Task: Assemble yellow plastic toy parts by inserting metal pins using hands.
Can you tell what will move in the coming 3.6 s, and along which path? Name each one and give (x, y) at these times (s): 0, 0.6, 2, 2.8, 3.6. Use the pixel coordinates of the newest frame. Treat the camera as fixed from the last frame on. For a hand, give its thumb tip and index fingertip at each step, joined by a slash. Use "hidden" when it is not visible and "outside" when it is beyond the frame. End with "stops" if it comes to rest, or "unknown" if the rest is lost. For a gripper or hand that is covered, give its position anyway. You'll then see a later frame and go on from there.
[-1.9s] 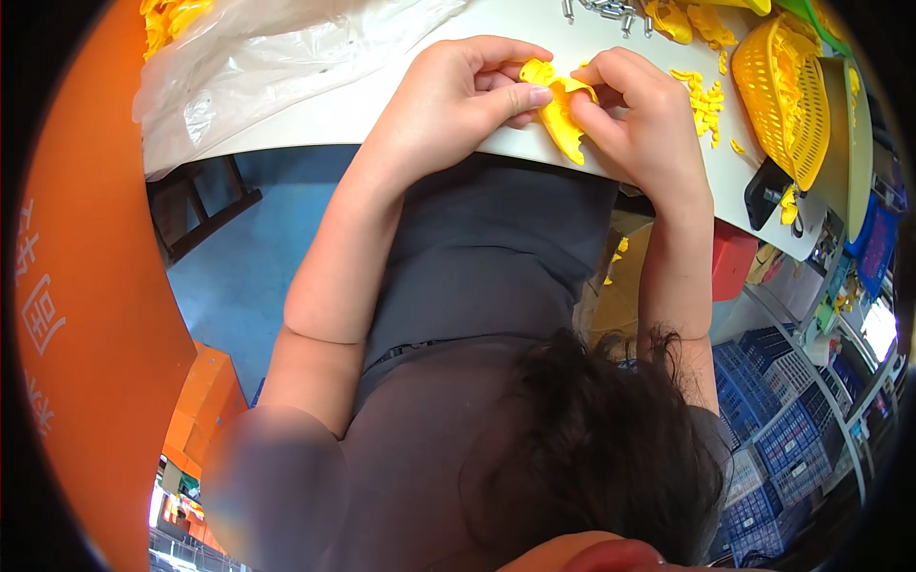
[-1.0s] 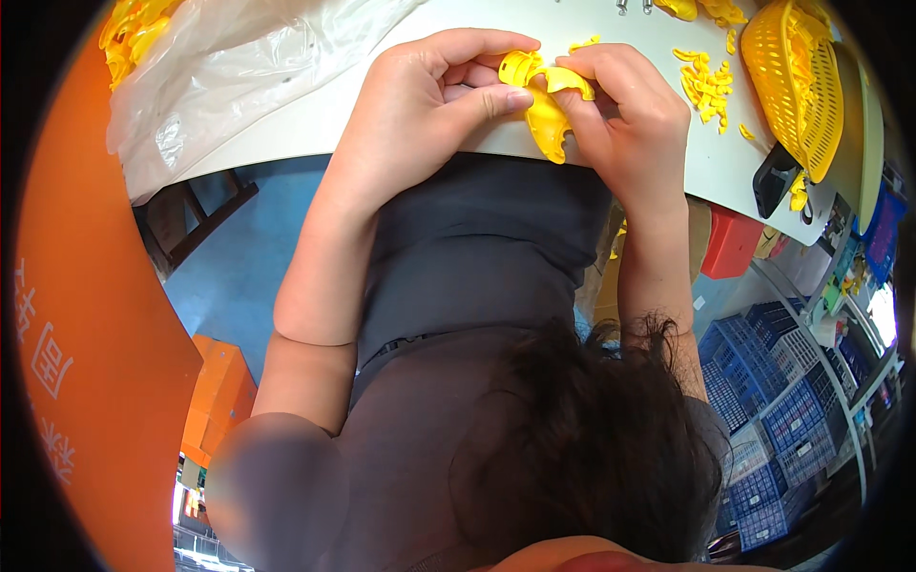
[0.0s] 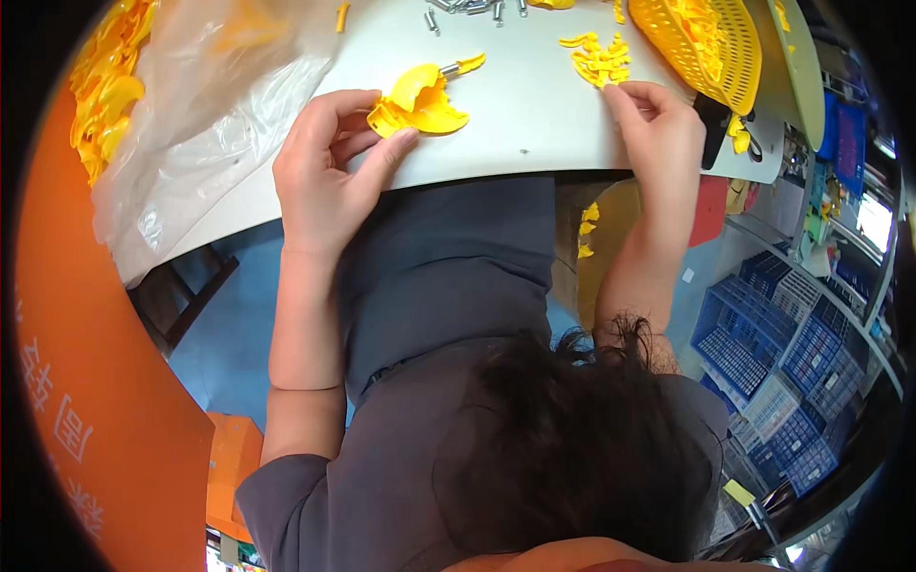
small yellow toothed strip: hidden (610, 74) (463, 92) (471, 91) (468, 99)
left hand: (405, 133)/(379, 97) (418, 137)/(385, 103) (428, 141)/(398, 107) stops
right hand: (615, 86)/(628, 88) (615, 79)/(624, 81) (472, 99)/(481, 95) (484, 96)/(494, 91) (491, 107)/(483, 96)

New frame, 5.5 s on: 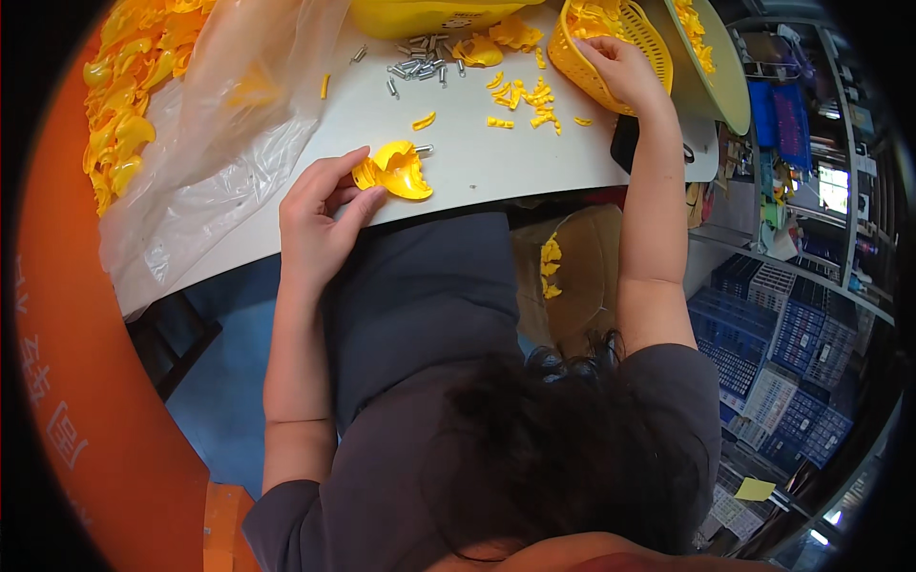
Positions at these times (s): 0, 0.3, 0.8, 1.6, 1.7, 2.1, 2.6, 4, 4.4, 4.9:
yellow toy shell half with metal pin: (395, 176) (393, 173) (400, 172) (368, 164) (378, 166) (379, 165) (387, 161) (423, 194) (421, 192) (430, 185)
curved yellow plastic insert: (394, 153) (391, 152) (402, 147) (365, 143) (375, 145) hidden hidden hidden hidden hidden
matching yellow toy shell half: hidden (610, 52) (480, 146) (477, 153) (476, 146) (399, 170) (385, 144) (448, 180) (448, 179) (456, 173)
left hand: (376, 191)/(367, 148) (375, 188)/(365, 147) (382, 182)/(375, 143) (369, 182)/(353, 136) (364, 179)/(353, 140) (378, 184)/(364, 145) (395, 185)/(367, 149) (429, 213)/(422, 154) (435, 218)/(412, 144) (437, 213)/(420, 147)
right hand: (572, 52)/(584, 47) (613, 47)/(621, 41) (508, 125)/(473, 104) (472, 171)/(478, 127) (470, 167)/(474, 122) (407, 181)/(376, 137) (432, 160)/(465, 76) (457, 224)/(448, 151) (461, 234)/(449, 154) (448, 234)/(432, 125)

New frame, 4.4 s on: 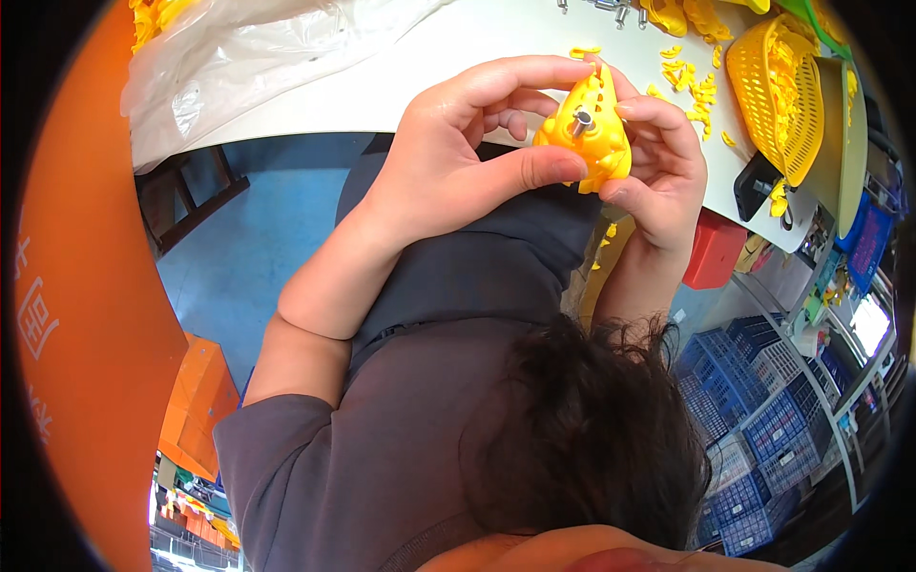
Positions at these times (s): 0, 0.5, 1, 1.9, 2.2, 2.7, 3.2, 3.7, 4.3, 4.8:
yellow toy shell half with metal pin: (570, 132) (578, 126) (621, 145) (633, 152) (638, 151) (635, 154) (627, 154) (629, 163) (621, 157) (577, 111)
matching yellow toy shell half: (610, 134) (615, 130) (650, 162) hidden hidden hidden hidden hidden hidden (592, 119)
left hand: (578, 172)/(590, 73) (573, 163)/(587, 79) (625, 187)/(633, 85) (637, 209)/(646, 103) unknown
right hand: (591, 201)/(616, 104) (572, 191)/(604, 62) (650, 191)/(624, 76) (679, 183)/(627, 85) (673, 189)/(632, 89) (665, 168)/(644, 98) (670, 199)/(646, 98) (664, 208)/(657, 94) (647, 205)/(654, 92) (559, 151)/(650, 75)

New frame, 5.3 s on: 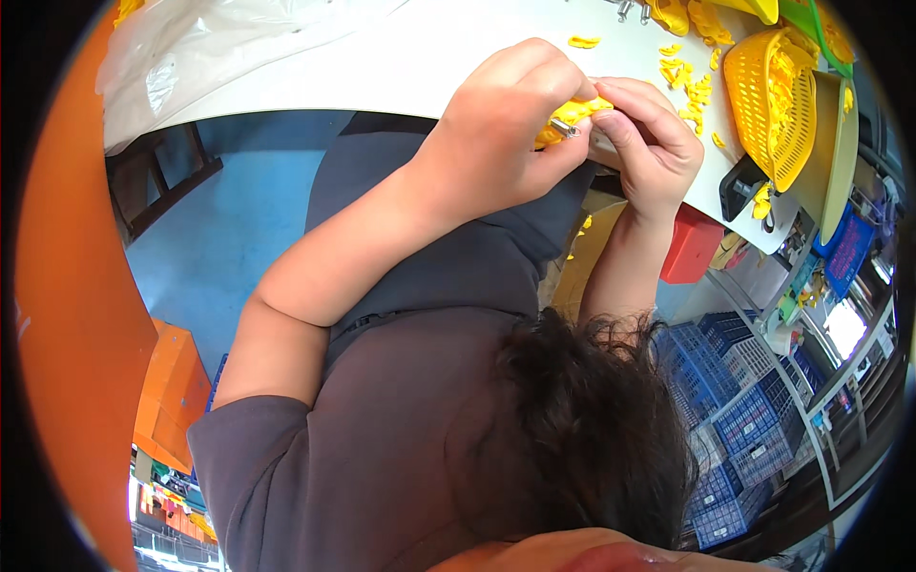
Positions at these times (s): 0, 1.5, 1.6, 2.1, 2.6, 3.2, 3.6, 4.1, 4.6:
yellow toy shell half with metal pin: (570, 114) (589, 105) (594, 101) (600, 94) (593, 94) (606, 88) (619, 95) (625, 101) (597, 103)
left hand: (575, 119)/(587, 92) (544, 134)/(612, 65) (545, 122)/(608, 59) (564, 126)/(594, 76) (567, 123)/(574, 83) (572, 111)/(576, 86) (567, 112)/(584, 87) (574, 121)/(601, 97) (603, 136)/(607, 47)
right hand: (594, 111)/(599, 82) (657, 91)/(595, 70) (652, 88)/(594, 68) (654, 92)/(600, 62) (630, 102)/(586, 64) (638, 101)/(586, 66) (630, 127)/(597, 65) (634, 142)/(600, 69) (551, 126)/(610, 66)

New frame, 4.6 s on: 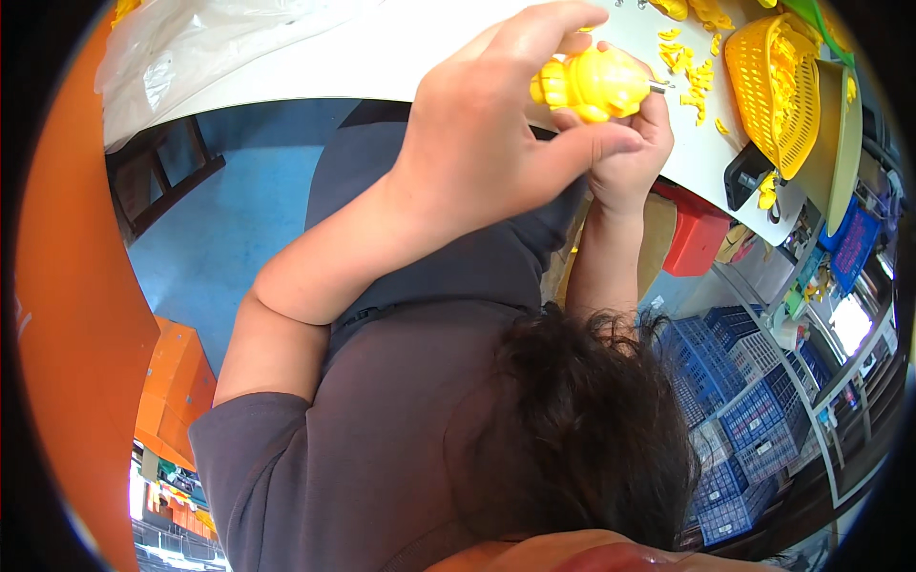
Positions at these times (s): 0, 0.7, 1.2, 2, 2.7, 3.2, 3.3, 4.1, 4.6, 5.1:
yellow toy shell half with metal pin: (593, 83) (610, 100) hidden hidden hidden hidden hidden hidden hidden hidden
yellow toy shell half with ridged edge: hidden hidden hidden hidden (519, 31) (515, 37) (508, 40) (485, 53) (500, 61) (501, 63)
metal pin with spring: hidden hidden hidden hidden (637, 9) (584, 40) (575, 35) (540, 57) (544, 56) hidden
left hand: (600, 115)/(599, 25) (612, 134)/(648, 73) (388, 33)/outside unknown
right hand: (547, 109)/(606, 47) (563, 111)/(628, 59) unknown

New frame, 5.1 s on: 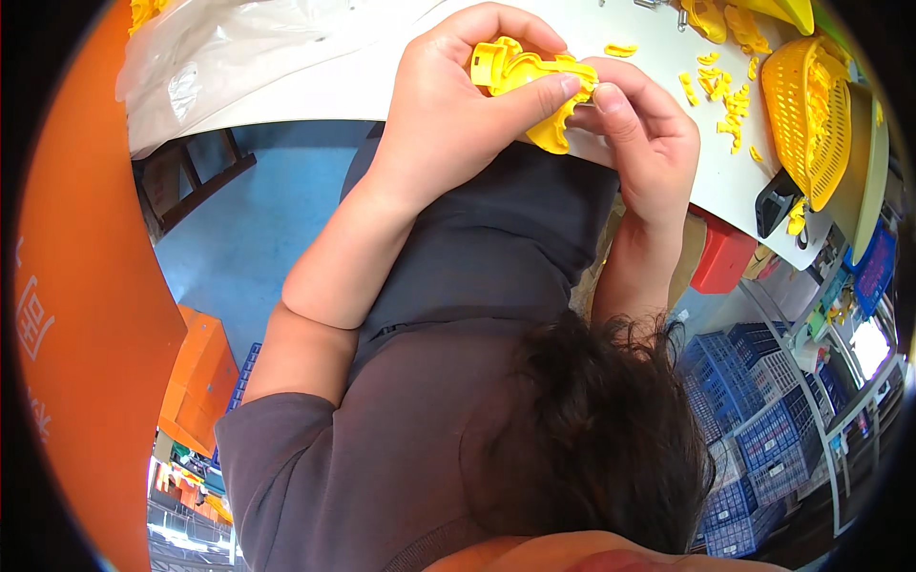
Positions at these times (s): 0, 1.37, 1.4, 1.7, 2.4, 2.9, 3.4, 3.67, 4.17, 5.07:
yellow toy shell half with ridged edge: (541, 90) (570, 80) (572, 80) (578, 86) (568, 85) (574, 82) (553, 67) (558, 68) (554, 70) (569, 80)
small yellow toothed strip: (688, 89) (676, 83) (671, 85) (614, 84) (595, 96) hidden hidden hidden hidden hidden
left hand: (563, 82)/(551, 50) (532, 91)/(545, 80) (533, 93)/(546, 81) (550, 106)/(565, 96) (525, 105)/(554, 97) (542, 100)/(551, 86) (508, 82)/(535, 65) (518, 81)/(538, 69) (515, 86)/(536, 74) (524, 97)/(544, 83)
right hand: (597, 93)/(582, 71) (668, 97)/(677, 91) (665, 100)/(670, 92) (616, 99)/(626, 92) (602, 108)/(607, 95) (756, 77)/(767, 65) (828, 89)/(829, 86) (806, 114)/(818, 122) unknown

